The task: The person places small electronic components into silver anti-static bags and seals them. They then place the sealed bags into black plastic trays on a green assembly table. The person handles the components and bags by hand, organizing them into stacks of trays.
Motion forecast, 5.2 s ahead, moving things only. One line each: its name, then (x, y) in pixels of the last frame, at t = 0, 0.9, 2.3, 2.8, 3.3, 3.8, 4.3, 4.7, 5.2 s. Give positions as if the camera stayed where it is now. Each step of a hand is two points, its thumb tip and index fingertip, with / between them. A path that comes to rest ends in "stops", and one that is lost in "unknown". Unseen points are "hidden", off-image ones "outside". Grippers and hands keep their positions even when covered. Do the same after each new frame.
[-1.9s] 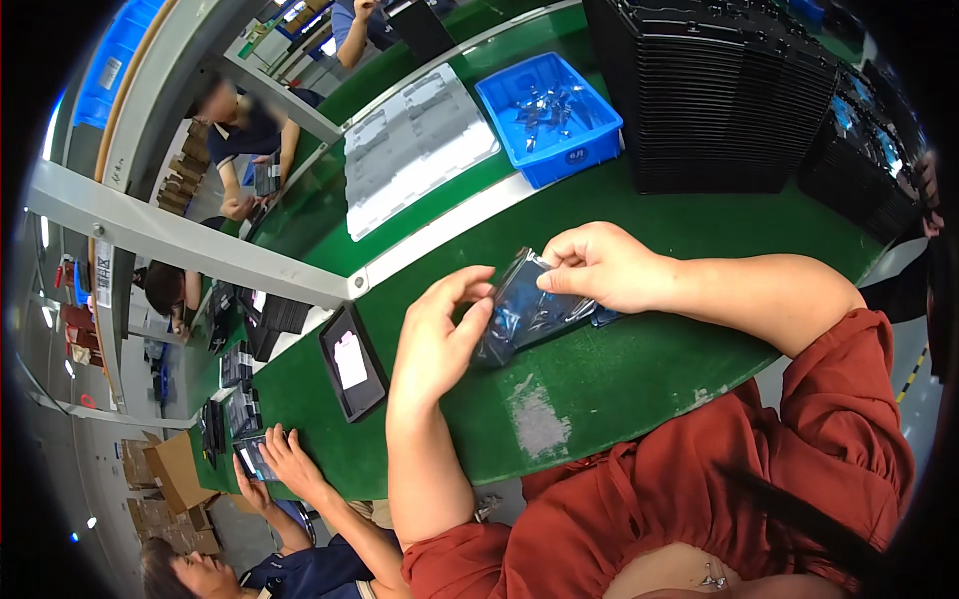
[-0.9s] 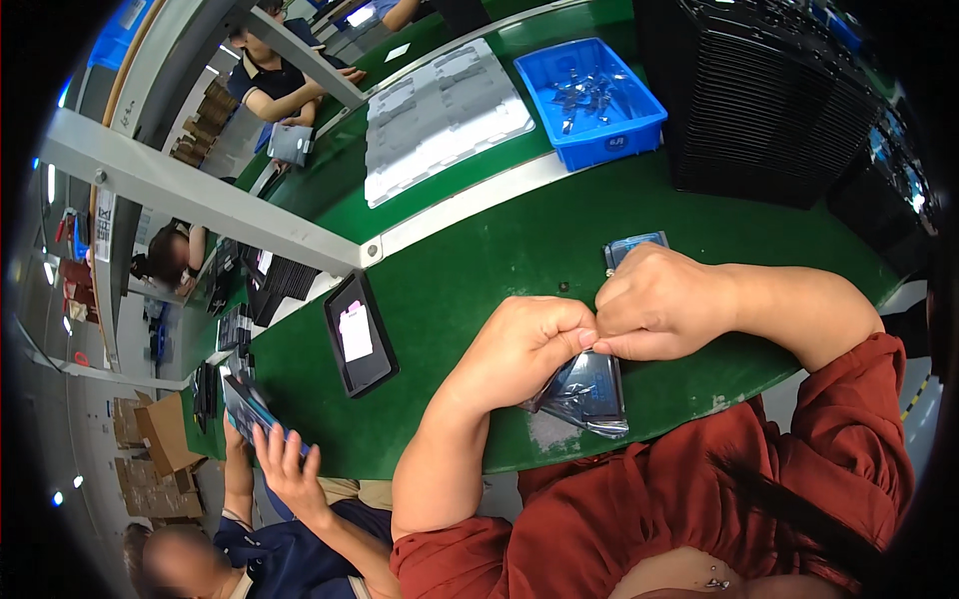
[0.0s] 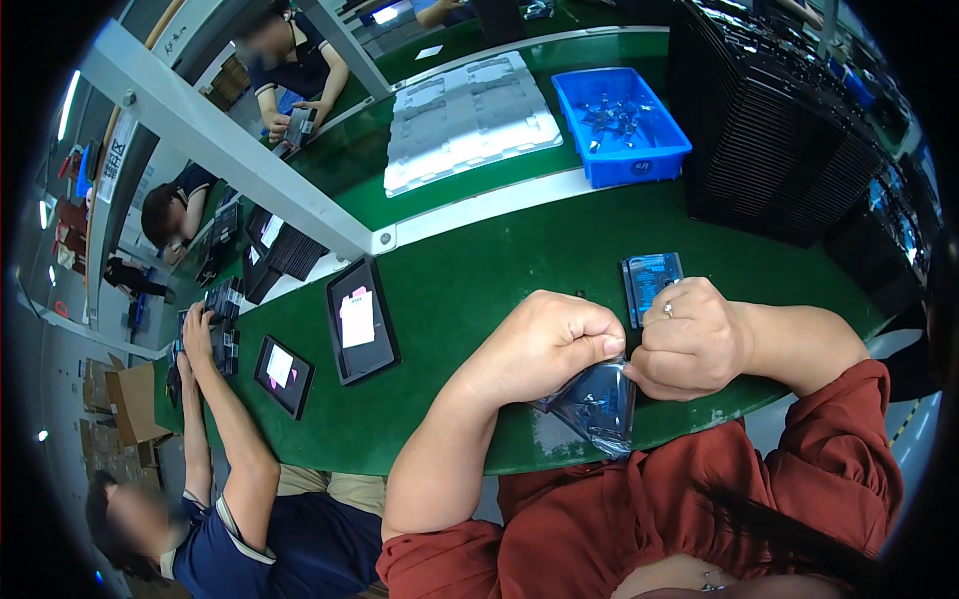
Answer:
silver anti-static bag: (593, 404) (582, 379) (542, 289) (564, 303) (547, 316) (571, 295) (583, 304) (574, 310) (529, 294)
blue and black L-shaped battery: (596, 401) (588, 373) (544, 284) (563, 301) (547, 315) (568, 300) (584, 302) (590, 254) (643, 282)
left hand: (619, 345)/(609, 351) (598, 326)/(592, 326) (516, 239)/(518, 252) (539, 252)/(542, 265) (534, 260)/(542, 263) (563, 280)/(563, 273) (580, 290)/(576, 284) (569, 285)/(549, 257) (513, 245)/(481, 236)
right hand: (629, 367)/(662, 362) (610, 338)/(632, 331) (629, 150)/(615, 133) (609, 291)/(597, 284) (598, 316)/(590, 308) (593, 293)/(591, 285) (581, 283)/(584, 297) (596, 235)/(602, 239) (639, 243)/(647, 224)

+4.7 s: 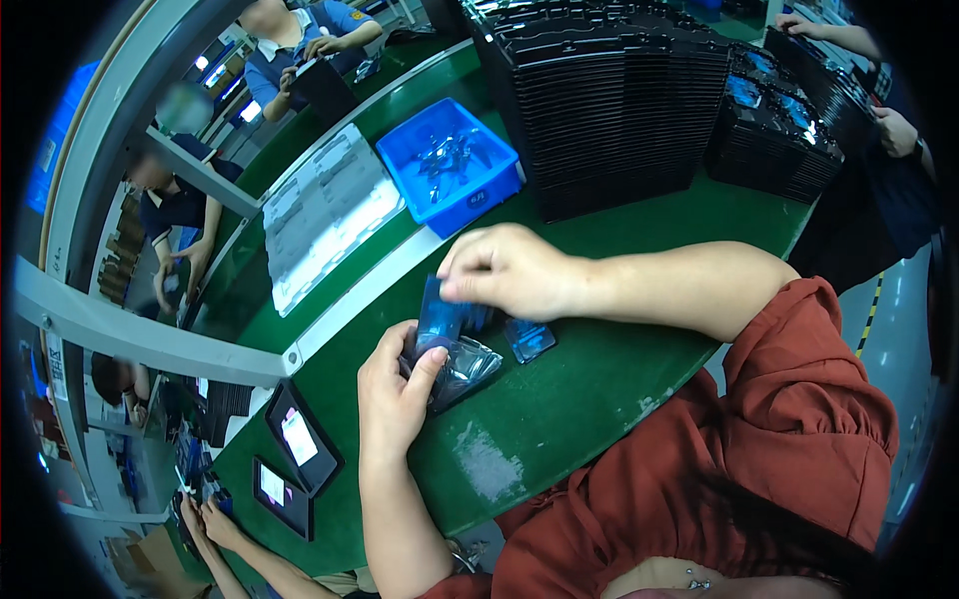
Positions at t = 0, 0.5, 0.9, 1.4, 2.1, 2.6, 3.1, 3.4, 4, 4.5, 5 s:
silver anti-static bag: (458, 368) (414, 371) (414, 371) (414, 371) (414, 371) (414, 371) (414, 371) (423, 364) (413, 370) (406, 367) (404, 366)
blue and black L-shaped battery: (448, 314) (520, 309) stops
small black tray with white label: (282, 497) (282, 497) (282, 497) (244, 465) (288, 414) (292, 423) (296, 437) stops
left hand: (443, 349)/(420, 328) (386, 330)/(363, 329) (257, 438)/(232, 445) (269, 462)/(236, 467) (314, 415)/(279, 415) (286, 419)/(255, 415) (351, 327)/(324, 308) (393, 343)/(372, 327) (401, 349)/(380, 332) (394, 346)/(371, 325) (388, 335)/(370, 315)
right hand: (444, 296)/(457, 292) (497, 277)/(502, 253) (516, 388)/(504, 375) (522, 396)/(528, 378) (546, 497)/(497, 506) (712, 554)/(683, 580) (708, 539)/(692, 552) (711, 519)/(698, 525) unknown

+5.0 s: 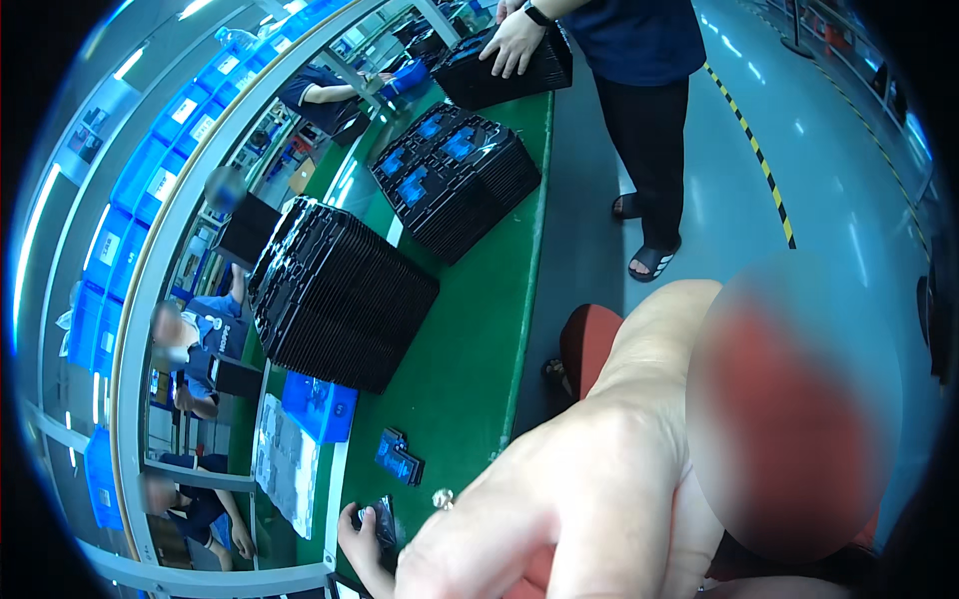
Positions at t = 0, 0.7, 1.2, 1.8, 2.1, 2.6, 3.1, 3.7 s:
left hand: (368, 513)/(352, 507) (374, 510)/(356, 504) (375, 510)/(357, 504) (373, 518)/(357, 513) (374, 516)/(357, 510) (372, 517)/(356, 511) (371, 530)/(357, 525) (368, 535)/(358, 531)
right hand: (572, 586)/outside (665, 588)/(660, 597) (751, 595)/outside (460, 229)/(437, 192) (464, 211)/(449, 176) (463, 217)/(449, 177) (496, 83)/(496, 72) (523, 101)/(522, 90)

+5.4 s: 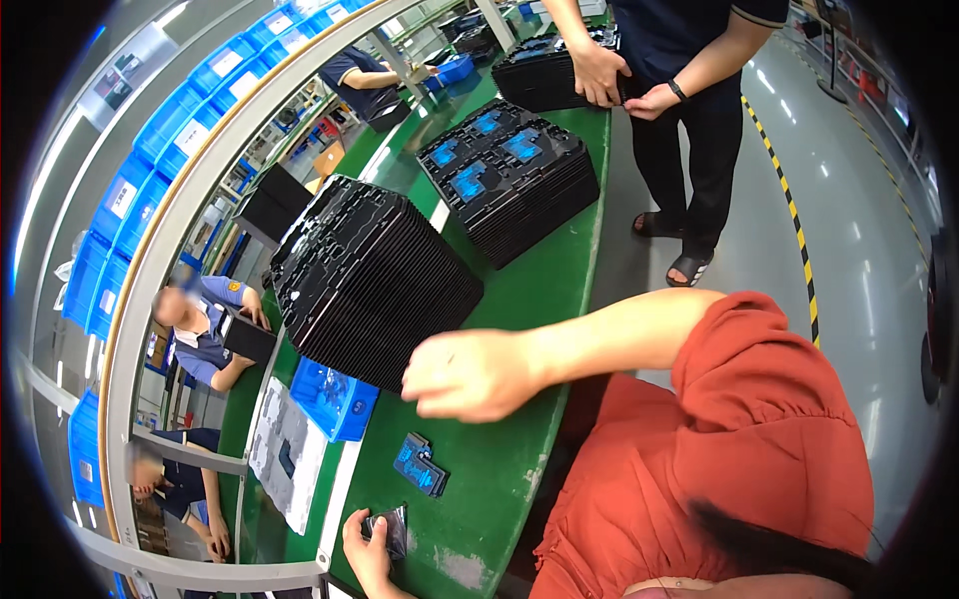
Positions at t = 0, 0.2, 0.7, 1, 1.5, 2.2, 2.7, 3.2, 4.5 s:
blue and black L-shaped battery: (418, 464) (418, 464) (418, 464) (418, 464) (420, 470) (423, 478) (413, 483) (275, 277) (293, 249)
stack of blue and black L-shaped batteries: (420, 467) (420, 467) (420, 467) (420, 467) (423, 473) (429, 480) (419, 485) (280, 281) (298, 291)
right hand: (451, 402)/(434, 396) (426, 495)/(421, 484) (446, 505)/(442, 502) (447, 514)/(438, 509) (420, 504)/(404, 497) (453, 480)/(404, 459) (441, 482)/(386, 469) (303, 292)/(256, 265) (295, 237)/(279, 225)

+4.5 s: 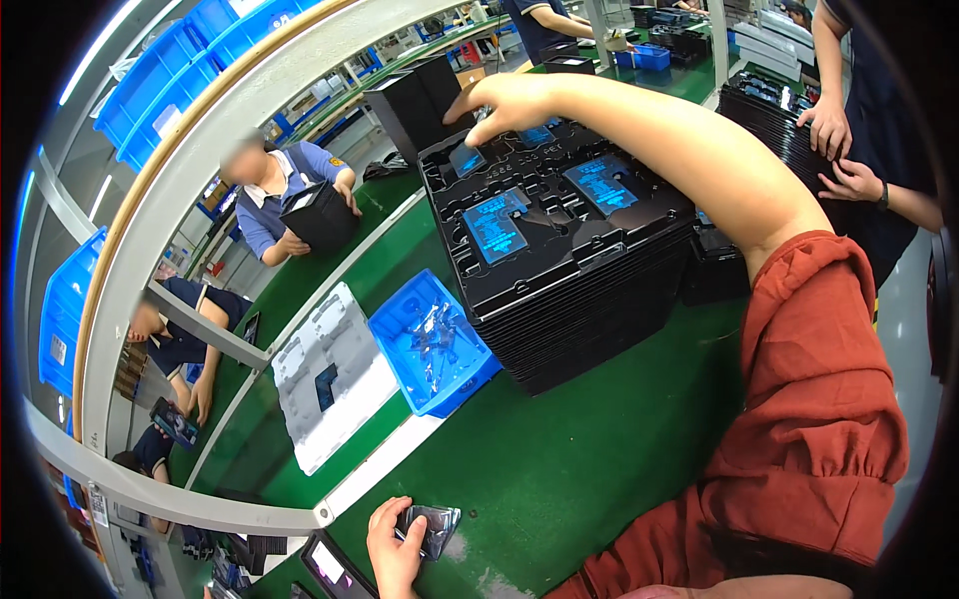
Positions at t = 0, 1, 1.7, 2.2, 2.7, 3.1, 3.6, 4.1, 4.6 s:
silver anti-static bag: (435, 529) (424, 521) (423, 518) (416, 515) stops
blue and black L-shaped battery: (468, 157) (456, 164) (456, 164) (447, 170) (522, 75) (675, 112) (686, 146) stops
stack of blue and black L-shaped batteries: (498, 226) (498, 226) (498, 226) (485, 217) (566, 115) (709, 163) (713, 200) stops
large black molded plastic tray: (551, 202) (551, 202) (540, 188) (516, 166) (592, 99) (713, 144) (711, 175) (736, 182) (736, 182)
left hand: (421, 523)/(407, 505) (413, 510)/(400, 492) (411, 507)/(399, 490) (403, 505)/(392, 488) stops
right hand: (474, 145)/(452, 121) (465, 192)/(472, 171) (620, 141)/(611, 135) (578, 130)/(580, 124) (669, 89)/(657, 70) (772, 151)/(761, 130) (770, 187)/(767, 170) (786, 200)/(793, 172) (639, 429)/(631, 409)

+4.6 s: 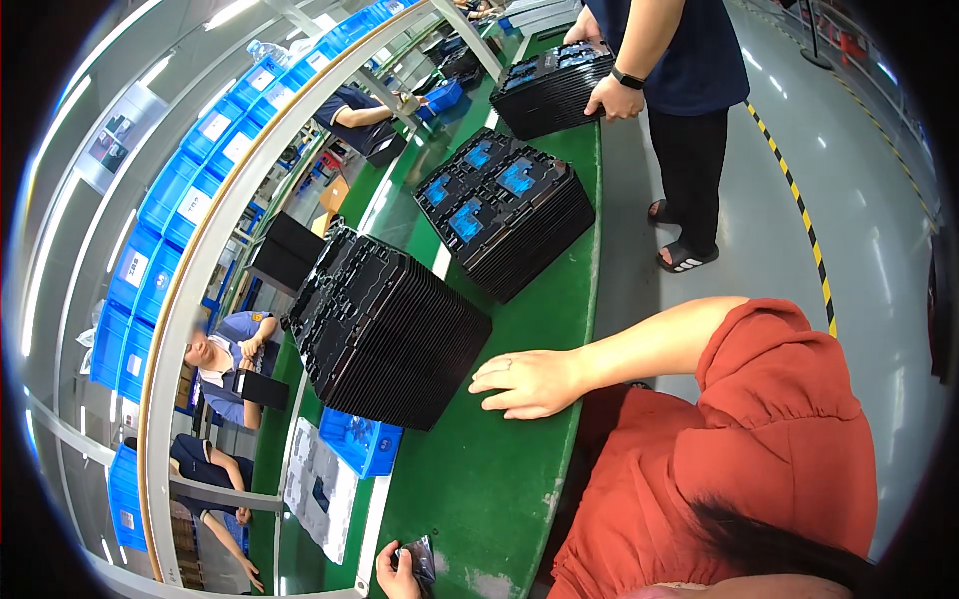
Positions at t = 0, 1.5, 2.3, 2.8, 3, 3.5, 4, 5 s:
left hand: (404, 551)/(395, 545) (403, 554)/(395, 549) (404, 552)/(396, 546) (404, 554)/(395, 548) (404, 552)/(396, 547) (404, 552)/(395, 547) (405, 557)/(397, 548) (368, 575)/(359, 570)
right hand: (510, 416)/(489, 407) (506, 410)/(500, 403) (507, 410)/(504, 402) (507, 410)/(504, 402) (508, 410)/(505, 403) (507, 410)/(504, 403) (507, 408)/(504, 402) (523, 562)/(500, 567)

